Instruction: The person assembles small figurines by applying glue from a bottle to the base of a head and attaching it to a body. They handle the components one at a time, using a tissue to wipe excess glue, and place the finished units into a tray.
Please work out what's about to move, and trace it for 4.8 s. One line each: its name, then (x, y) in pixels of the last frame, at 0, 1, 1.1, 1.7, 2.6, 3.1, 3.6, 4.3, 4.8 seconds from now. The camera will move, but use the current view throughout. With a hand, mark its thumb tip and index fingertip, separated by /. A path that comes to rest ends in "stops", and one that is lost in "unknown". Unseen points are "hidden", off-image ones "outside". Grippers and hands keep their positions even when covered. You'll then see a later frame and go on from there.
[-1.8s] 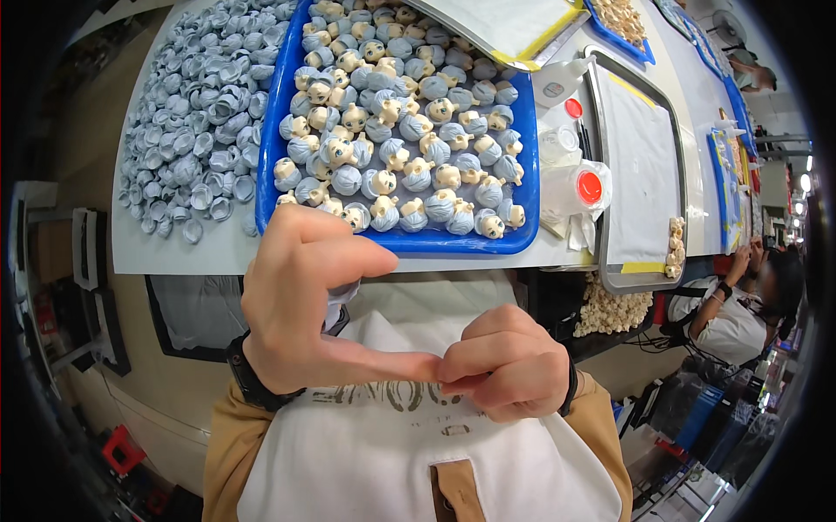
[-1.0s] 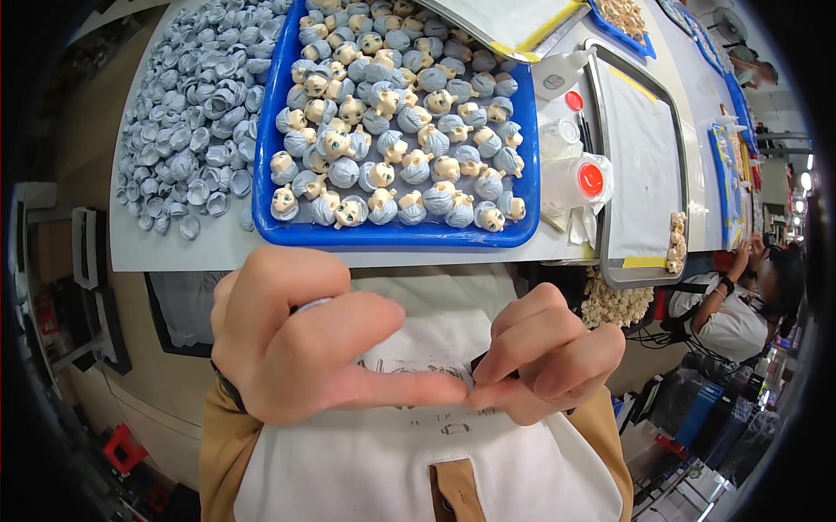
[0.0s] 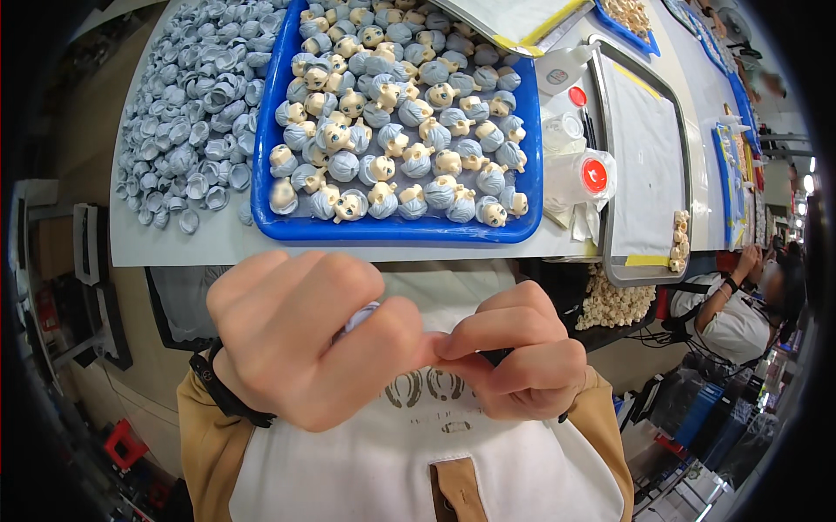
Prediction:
cream figurine head: hidden hidden hidden hidden (629, 221) (599, 184) (603, 194) (462, 285) (434, 258)
light blue hair cap: hidden hidden hidden (335, 274) (386, 249) (407, 283) (410, 256) (436, 278) (418, 259)
light blue hair cap: hidden hidden hidden hidden hidden hidden hidden (364, 271) (333, 249)
left hand: (423, 337)/(386, 320) (373, 345)/(327, 317) (372, 353)/(324, 319) (315, 279)/(368, 256) (367, 248)/(419, 230) (390, 308)/(407, 247) (396, 278)/(402, 222) (441, 309)/(438, 249) (401, 229)/(427, 256)
right hand: (435, 361)/(489, 384) (443, 369)/(450, 372) (453, 367)/(460, 369) (667, 219)/(665, 215) (628, 239)/(646, 202) (599, 195)/(609, 180) (600, 209)/(617, 190) (463, 320)/(481, 255) (417, 272)/(449, 211)

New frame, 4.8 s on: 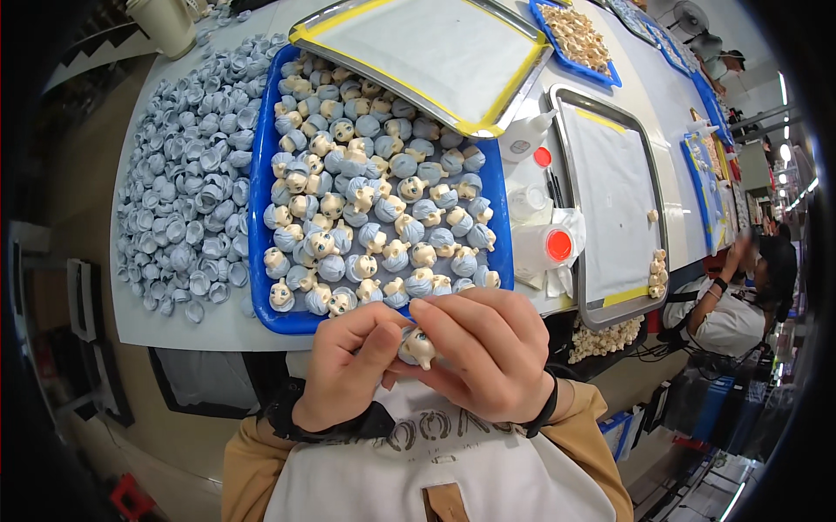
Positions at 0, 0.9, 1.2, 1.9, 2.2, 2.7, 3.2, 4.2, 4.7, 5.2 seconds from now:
cream figurine head: (652, 217) (652, 217) (652, 217) (653, 215) (631, 228) (574, 258) (568, 251) (441, 372) hidden hidden
light blue hair cap: (334, 347) (291, 317) (323, 344) (367, 341) (414, 355) (402, 358) (404, 367) (431, 370) hidden hidden
light blue hair cap: hidden (284, 340) (305, 344) (356, 351) (377, 354) (367, 353) (363, 354) (378, 358) (278, 351) (348, 336)
left hand: (389, 330)/(414, 341) (259, 298)/(308, 273) (299, 338)/(333, 298) (344, 337)/(378, 319) (405, 372)/(426, 332) (392, 373)/(416, 336) (398, 395)/(405, 347) (429, 389)/(422, 327) (243, 347)/(265, 311) (314, 346)/(356, 298)
right hand: (406, 359)/(428, 311) (438, 350)/(451, 276) (658, 288)/(672, 267) (651, 220)/(654, 210) (458, 407)/(440, 386) (575, 268)/(581, 237) (568, 263)/(573, 237) (446, 397)/(443, 350) (426, 302)/(440, 231) (656, 276)/(674, 259)

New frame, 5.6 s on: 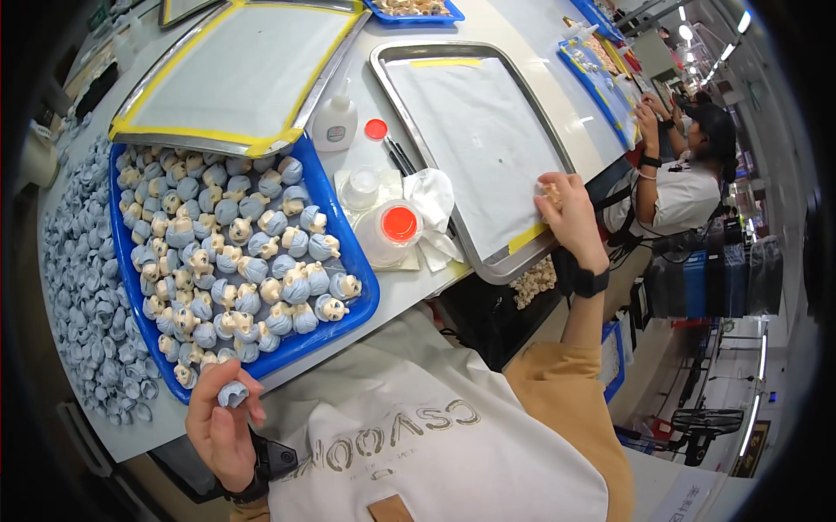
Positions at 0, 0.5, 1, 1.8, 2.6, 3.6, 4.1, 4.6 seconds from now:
cream figurine head: hidden hidden hidden (424, 228) (421, 229) (414, 221) (423, 223) (311, 394)
light blue hair cap: (232, 394) (254, 400) (264, 395) (281, 386) (280, 389) (291, 390) (290, 389) (298, 389)
cluster of cream figurine heads: (551, 197) (505, 236) stops
left hand: (212, 410)/(229, 357) (258, 422)/(250, 374) (333, 438)/(339, 400) (281, 405)/(276, 361) (282, 414)/(264, 374) (291, 414)/(280, 372) (289, 414)/(277, 370) (305, 417)/(273, 367)
right hand: (542, 198)/(545, 180) (504, 221)/(498, 207) (356, 421)/(329, 415) (422, 241)/(423, 212) (427, 240)/(428, 212) (425, 231)/(420, 207) (434, 232)/(432, 207) (332, 405)/(306, 380)

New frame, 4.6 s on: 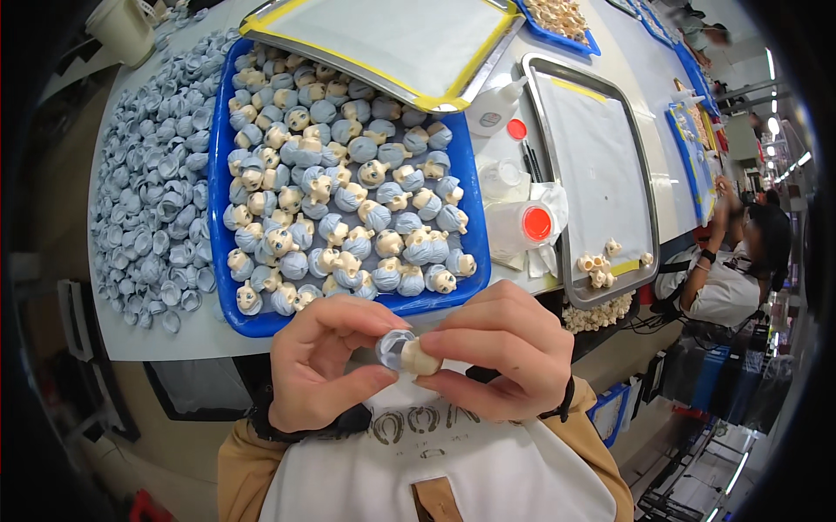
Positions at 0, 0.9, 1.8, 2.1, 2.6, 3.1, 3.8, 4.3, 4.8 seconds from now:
cream figurine head: (419, 356) (431, 314) hidden hidden hidden hidden hidden hidden hidden
cream figurine head: (613, 247) (613, 247) (613, 247) (620, 257) (634, 266) (428, 382) (400, 342) (578, 254) (551, 223)
light blue hair cap: (396, 348) (415, 318) hidden hidden hidden hidden hidden hidden hidden
light blue hair cap: hidden hidden hidden hidden hidden (325, 343) (363, 334) (309, 289) (259, 292)
handful of light blue hair caps: hidden hidden (143, 328) (141, 339) (140, 350) (316, 379) (342, 342) (299, 341) (266, 338)
left hand: (390, 378)/(379, 319) (200, 386)/(132, 329) (143, 315)/(132, 306) (141, 321)/(134, 317) (139, 329)/(134, 329) (324, 338)/(364, 342) (363, 354)/(383, 308) (263, 294)/(312, 242) (221, 291)/(280, 255)
right hand: (428, 373)/(432, 340) (402, 334)/(428, 290) (630, 270)/(639, 249) (615, 256)/(617, 245) (630, 272)/(640, 251) (442, 388)/(430, 370) (405, 364)/(409, 335) (573, 274)/(583, 233) (557, 242)/(559, 209)

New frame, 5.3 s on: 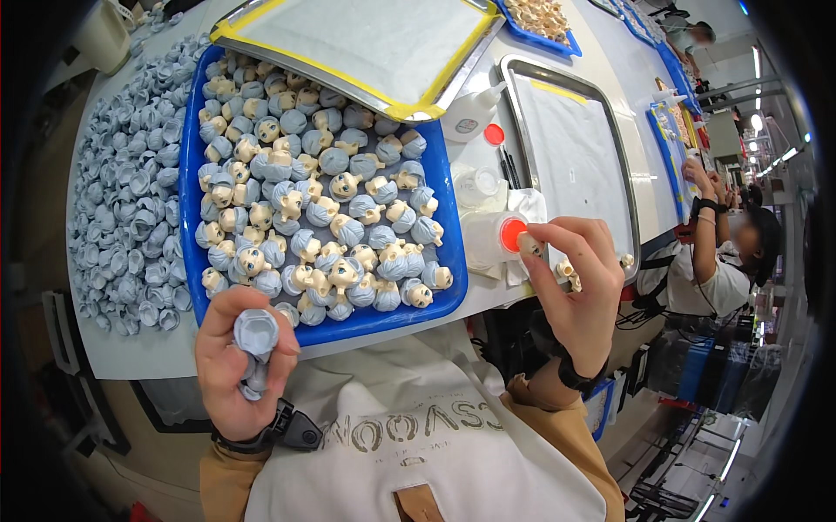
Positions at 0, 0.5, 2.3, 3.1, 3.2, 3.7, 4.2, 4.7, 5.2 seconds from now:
cream figurine head: (529, 244) (526, 241) (374, 369) hidden hidden hidden hidden hidden hidden
cream figurine head: (627, 261) (627, 261) (627, 261) (627, 261) (627, 261) (624, 257) (608, 255) (567, 253) (523, 238)
light blue hair cap: (256, 330) (287, 332) (362, 369) hidden hidden hidden hidden hidden hidden
light blue hair cap: hidden hidden hidden (176, 308) (201, 335) (291, 370) (363, 404) (341, 387) (338, 371)
handful of light blue hair caps: (253, 377) (272, 381) (314, 370) (203, 357) (232, 383) (300, 400) hidden hidden hidden
left hand: (227, 353)/(260, 290) (259, 345)/(291, 290) (364, 375)/(366, 342) (149, 303)/(166, 276) (169, 334)/(211, 306) (276, 386)/(320, 349) (383, 422)/(401, 372) (365, 415)/(371, 370) (328, 383)/(369, 337)
right hand: (534, 256)/(538, 228) (532, 252)/(528, 224) (399, 388)/(381, 348) (382, 298)/(394, 232) (536, 287)/(550, 245) (627, 258)/(625, 250) (423, 391)/(410, 376) (566, 270)/(580, 234) (524, 252)/(525, 220)

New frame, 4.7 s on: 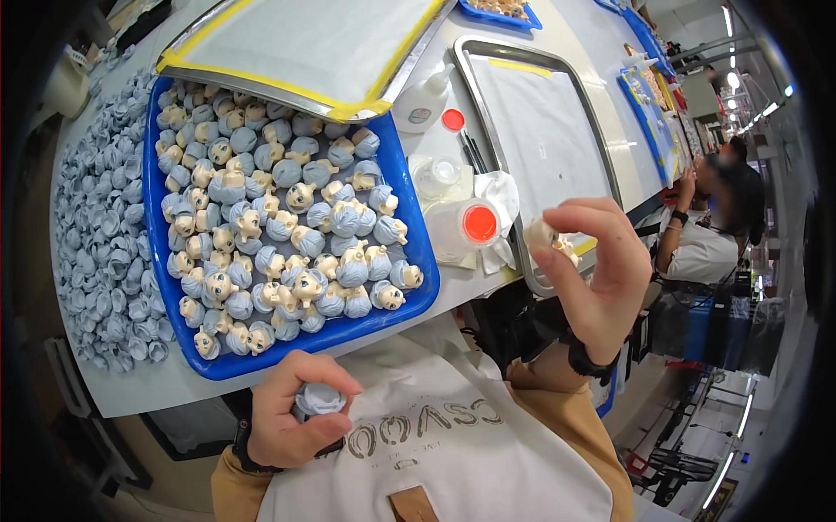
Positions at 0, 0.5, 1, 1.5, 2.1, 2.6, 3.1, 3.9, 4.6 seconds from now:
cream figurine head: (539, 236) (492, 225) (500, 230) (427, 383) (371, 384) (373, 399) (374, 385) (375, 364) hidden
light blue hair cap: (320, 399) (313, 385) (319, 377) (357, 380) (355, 388) (355, 404) (359, 400) (370, 379) (278, 256)
handful of light blue hair caps: hidden hidden (292, 378) (313, 379) hidden hidden hidden hidden hidden
left hand: (345, 426)/(349, 379) (302, 398)/(342, 347) (312, 403)/(323, 343) (341, 402)/(350, 352) (330, 372)/(368, 377) (326, 402)/(371, 383) (336, 397)/(374, 381) (300, 363)/(350, 353) outside
right hand: (541, 254)/(550, 215) (495, 240)/(491, 207) (507, 244)/(508, 215) (429, 385)/(421, 370) (391, 393)/(370, 376) (395, 401)/(375, 398) (380, 412)/(359, 396) (358, 385)/(357, 344) (321, 361)/(290, 268)

